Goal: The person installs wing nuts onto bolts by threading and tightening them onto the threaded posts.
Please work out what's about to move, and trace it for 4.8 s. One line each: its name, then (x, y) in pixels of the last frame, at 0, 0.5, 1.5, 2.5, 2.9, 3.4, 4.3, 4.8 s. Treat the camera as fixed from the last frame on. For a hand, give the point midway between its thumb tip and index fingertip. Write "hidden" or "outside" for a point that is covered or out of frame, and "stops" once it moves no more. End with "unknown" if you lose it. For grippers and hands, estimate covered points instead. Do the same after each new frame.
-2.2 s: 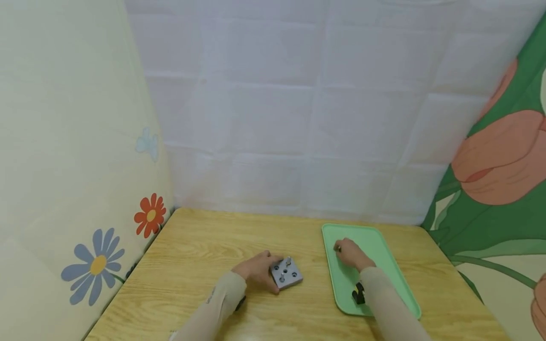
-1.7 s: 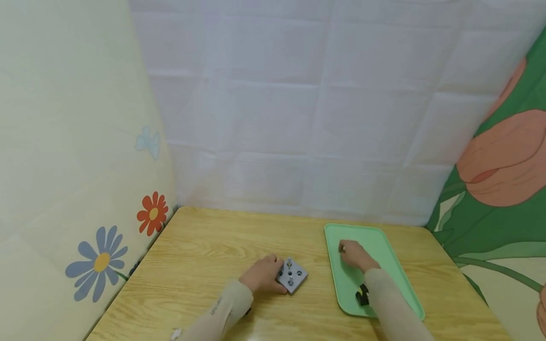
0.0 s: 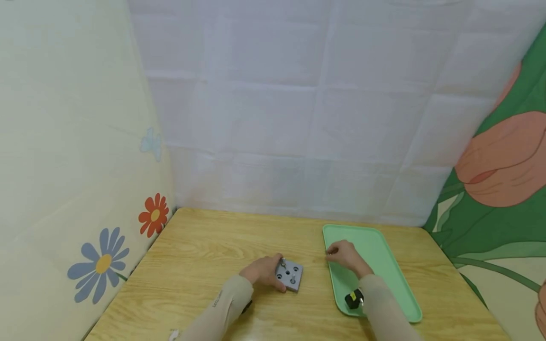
metal wing nut: (327, 254) (318, 254) (294, 263) (290, 266) stops
right hand: (329, 258) (319, 257) (297, 267) (292, 270) stops

